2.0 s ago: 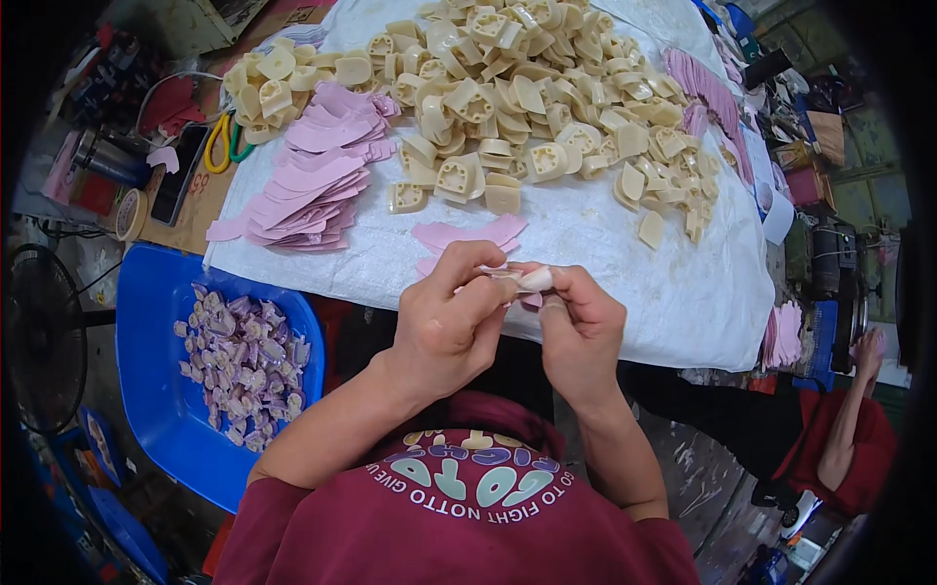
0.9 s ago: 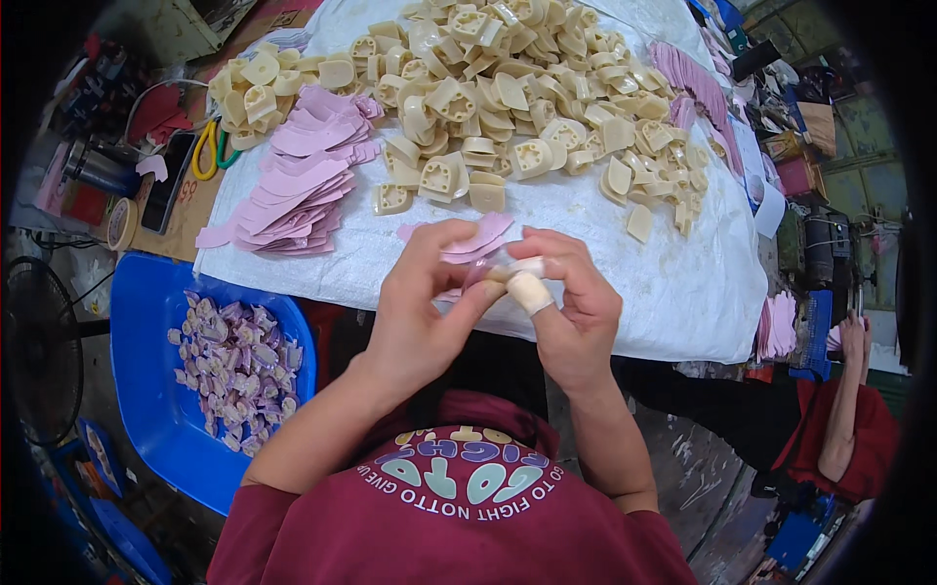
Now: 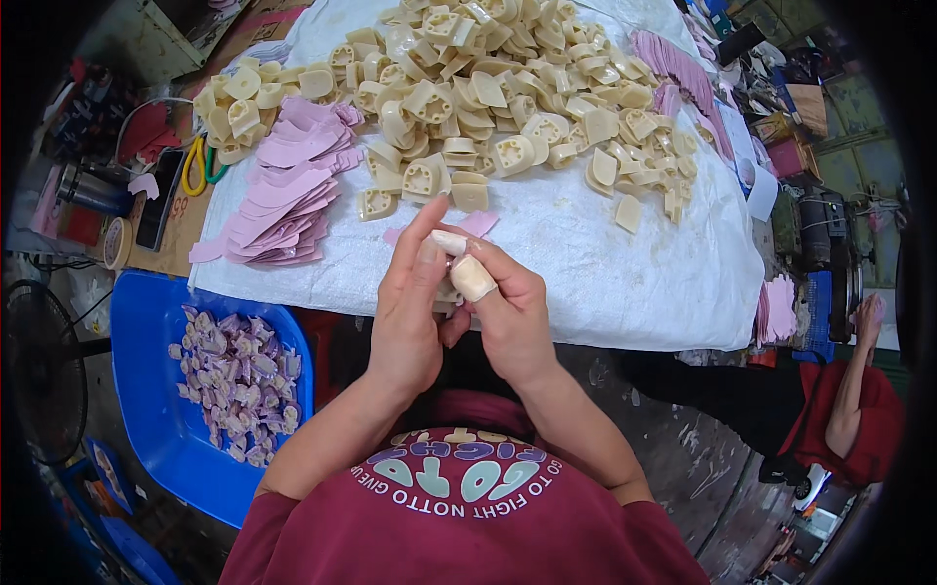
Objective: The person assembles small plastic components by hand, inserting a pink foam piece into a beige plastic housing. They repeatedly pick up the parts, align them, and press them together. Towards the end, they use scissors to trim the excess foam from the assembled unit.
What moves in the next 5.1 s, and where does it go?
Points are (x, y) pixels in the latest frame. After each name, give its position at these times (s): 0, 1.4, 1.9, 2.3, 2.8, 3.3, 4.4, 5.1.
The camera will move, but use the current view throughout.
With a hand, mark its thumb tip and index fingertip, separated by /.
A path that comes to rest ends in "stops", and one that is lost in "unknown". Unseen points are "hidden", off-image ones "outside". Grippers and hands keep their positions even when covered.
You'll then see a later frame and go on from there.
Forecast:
beige plastic piece with pink glitter wrap: (448, 290) (464, 304) (469, 323) (474, 315) (469, 290) (467, 282) (470, 310) (218, 357)
left hand: (432, 241)/(440, 199) (460, 337)/(425, 204) (449, 339)/(464, 289) (470, 332)/(462, 293) (485, 305)/(450, 283) (481, 301)/(456, 280) (451, 281)/(479, 269) (230, 337)/(231, 347)
right hand: (456, 276)/(444, 233) (500, 268)/(463, 253) (493, 306)/(482, 300) (491, 295)/(482, 284) (504, 257)/(479, 250) (496, 264)/(476, 249) (485, 300)/(465, 327) (467, 272)/(474, 259)

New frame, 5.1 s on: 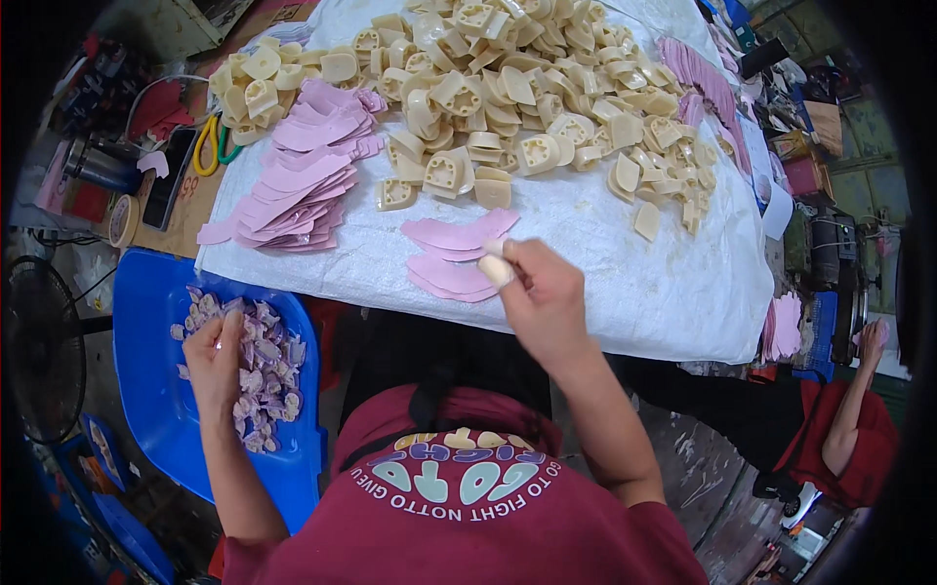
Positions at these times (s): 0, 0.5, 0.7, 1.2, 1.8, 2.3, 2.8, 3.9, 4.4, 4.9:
beige plastic housing: (647, 221) (647, 221) (647, 221) (649, 225) (615, 268) (472, 283) (480, 290) (476, 308) (483, 298) (488, 298)
curved pink strip: (460, 234) (455, 232) (580, 216) (479, 241) (462, 237) (428, 239) (434, 256) (456, 312) (461, 315) (473, 301)
left hand: (236, 320)/(236, 330) (481, 307)/(483, 276) (476, 298)/(483, 265) (443, 223)/(460, 210) (424, 220)/(449, 210) (402, 219)/(434, 207) (429, 238)/(472, 222) (471, 303)/(467, 307) (467, 294)/(479, 284) (476, 317)/(478, 301)
right hand: (487, 268)/(495, 256) (499, 236)/(502, 225) (571, 246)/(577, 234) (657, 230)/(666, 219) (621, 269)/(628, 248) (482, 309)/(501, 279) (511, 300)/(531, 290) (496, 318)/(499, 304) (479, 309)/(488, 295) (496, 316)/(507, 289)

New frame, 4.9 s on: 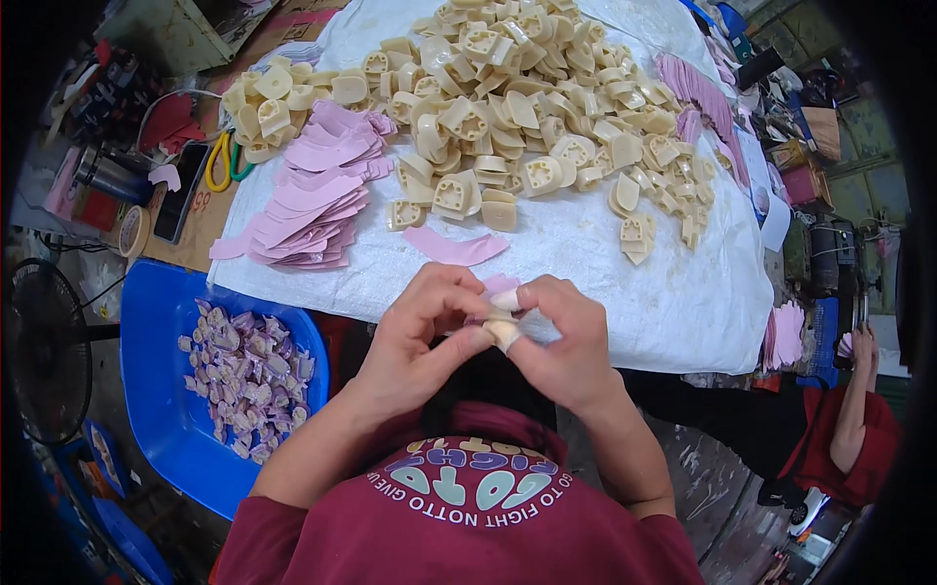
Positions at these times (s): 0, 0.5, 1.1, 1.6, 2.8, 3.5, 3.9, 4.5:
beige plastic housing: (493, 316) (504, 345) (499, 301) (499, 307) (470, 309) (468, 304) (469, 300) (471, 316)
curved pink strip: (480, 319) (522, 332) (508, 311) (498, 324) (470, 290) (466, 293) (467, 285) (470, 313)
left hand: (482, 334)/(484, 319) (479, 358)/(490, 350) (488, 314)/(489, 304) (498, 311)/(496, 305) (444, 268)/(465, 236) (463, 262)/(458, 219) (462, 268)/(459, 223) (472, 346)/(442, 231)
right hand: (501, 333)/(512, 307) (549, 337)/(533, 315) (524, 323)/(514, 297) (518, 322)/(511, 302) (490, 312)/(477, 260) (480, 294)/(467, 260) (465, 327)/(471, 265) (483, 328)/(462, 277)

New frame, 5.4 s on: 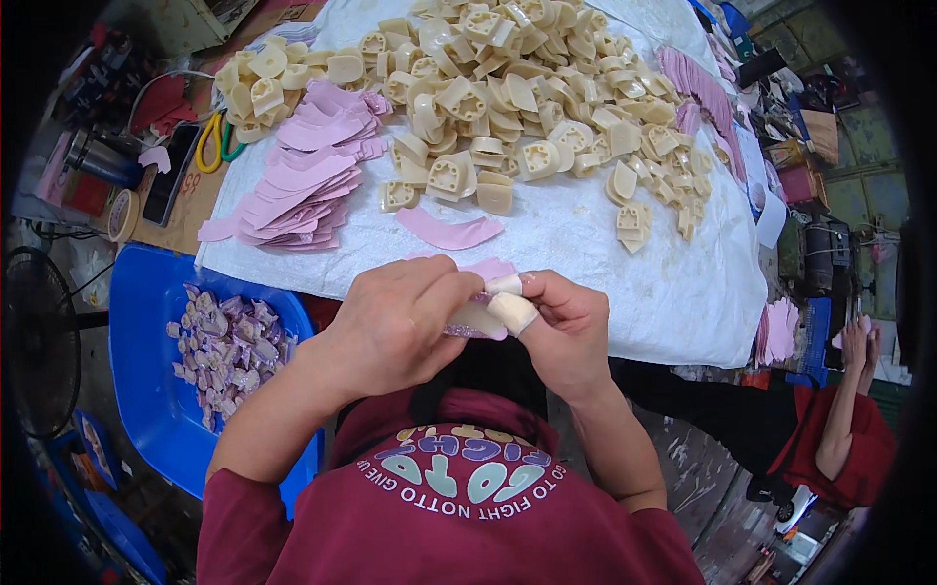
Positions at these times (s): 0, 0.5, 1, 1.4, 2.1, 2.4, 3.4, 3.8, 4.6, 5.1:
beige plastic housing: (477, 317) (494, 306) (489, 274) (477, 266) (446, 272) (383, 306) hidden hidden hidden hidden
curved pink strip: (480, 329) (494, 291) (484, 256) (472, 251) (444, 256) (383, 300) hidden hidden hidden hidden
curved pink strip: (451, 234) (451, 234) (451, 234) (451, 234) (451, 234) (451, 234) (471, 269) (460, 280) (479, 192) (485, 164)
beige plastic housing: (495, 195) (495, 195) (495, 195) (495, 195) (495, 195) (495, 195) (495, 195) (495, 195) (566, 217) (580, 217)
beige plastic housing with holes: (449, 175) (449, 175) (449, 175) (449, 175) (449, 175) (449, 175) (449, 175) (449, 175) (461, 208) (469, 230)
left hand: (452, 338)/(477, 288) (491, 324)/(482, 285) (502, 282)/(472, 257) (496, 279)/(463, 253) (422, 237)/(470, 247) (363, 266)/(385, 302) (463, 266)/(468, 225) (418, 247)/(441, 243) (445, 177)/(473, 168) (450, 148)/(482, 156)
right hand: (501, 308)/(491, 294) (532, 279)/(509, 271) (516, 247)/(499, 236) (503, 261)/(491, 231) (453, 300)/(464, 235) (412, 335)/(415, 277) (500, 272)/(498, 263) (531, 278)/(525, 262) (547, 234)/(580, 202) (560, 234)/(593, 197)

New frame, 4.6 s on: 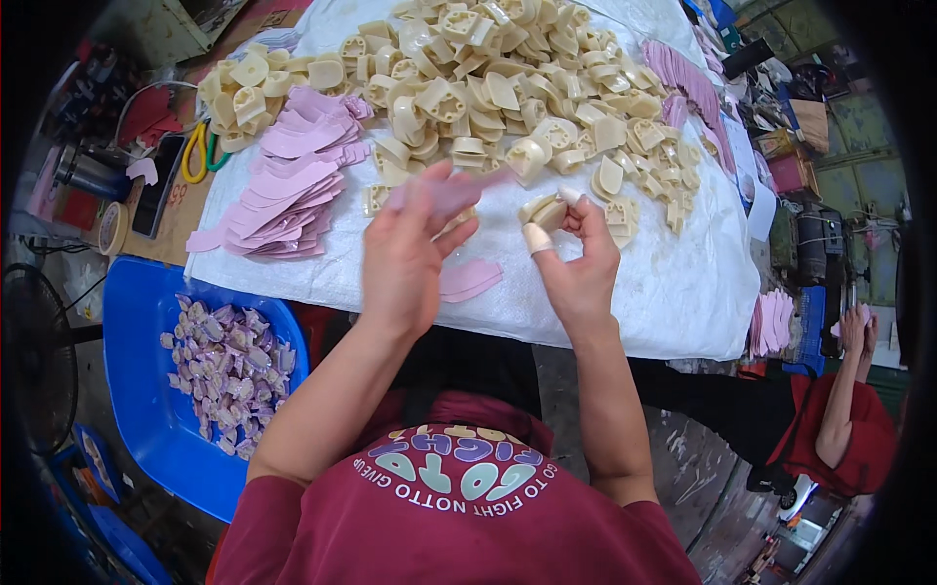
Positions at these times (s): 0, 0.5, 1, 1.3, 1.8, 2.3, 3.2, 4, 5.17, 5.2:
curved pink strip: (454, 193) (461, 164) (421, 217) (430, 243) (433, 254) (438, 252) (441, 312) (432, 293) (489, 287) (488, 288)
beige plastic housing: (545, 214) (561, 213) (472, 268) (434, 283) (456, 292) (457, 277) (454, 304) (460, 293) stops
beige plastic housing with holes: (439, 212) (446, 232) (451, 218) stops
left hand: (420, 180)/(449, 169) (424, 150)/(458, 156) (388, 202)/(422, 192) (395, 229)/(430, 212) (404, 233)/(451, 219) (423, 249)/(458, 242) (448, 306)/(455, 301) (455, 283)/(459, 278) (453, 311)/(461, 298) (456, 308)/(465, 295)
right hand: (528, 232)/(560, 197) (542, 231)/(575, 192) (472, 287)/(481, 259) (467, 291)/(486, 272) (486, 300)/(508, 281) (491, 294)/(503, 278) (481, 312)/(482, 297) (467, 304)/(484, 293) (524, 301)/(510, 277) (521, 300)/(509, 276)

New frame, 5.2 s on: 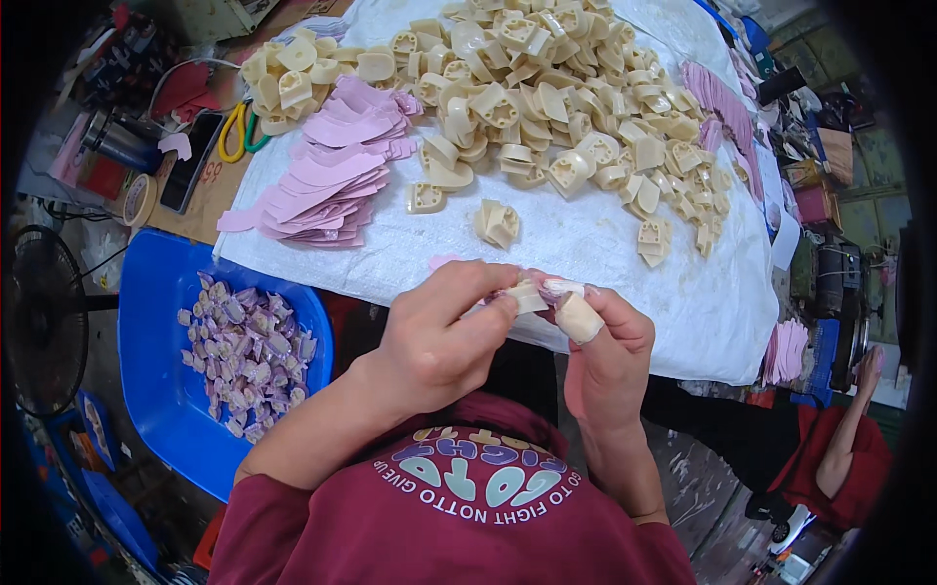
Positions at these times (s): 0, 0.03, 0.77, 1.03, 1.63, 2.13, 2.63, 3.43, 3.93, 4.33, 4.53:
curved pink strip: (546, 294) (545, 294) (478, 294) (483, 307) (498, 313) (508, 309) (518, 385) (500, 358) (523, 363) (504, 358) (515, 366)
beige plastic housing: (524, 297) (525, 296) (474, 297) (482, 305) (501, 286) (504, 310) (513, 370) (497, 359) (518, 354) (500, 355) (517, 358)
left hand: (497, 314)/(511, 302) (500, 311)/(514, 299) (463, 299)/(461, 274) (472, 306)/(472, 283) (491, 282)/(498, 257) (511, 324)/(506, 316) (512, 382)/(506, 373) (516, 380)/(528, 340) (516, 384)/(526, 365) (512, 358)/(509, 355) (516, 362)/(522, 356)
right hand: (566, 310)/(556, 286) (564, 309)/(555, 284) (546, 312)/(540, 276) (518, 318)/(512, 274) (523, 323)/(539, 299) (532, 316)/(538, 280) (541, 374)/(542, 339) (527, 368)/(531, 340) (537, 372)/(538, 342) (529, 372)/(537, 324) (526, 375)/(530, 350)

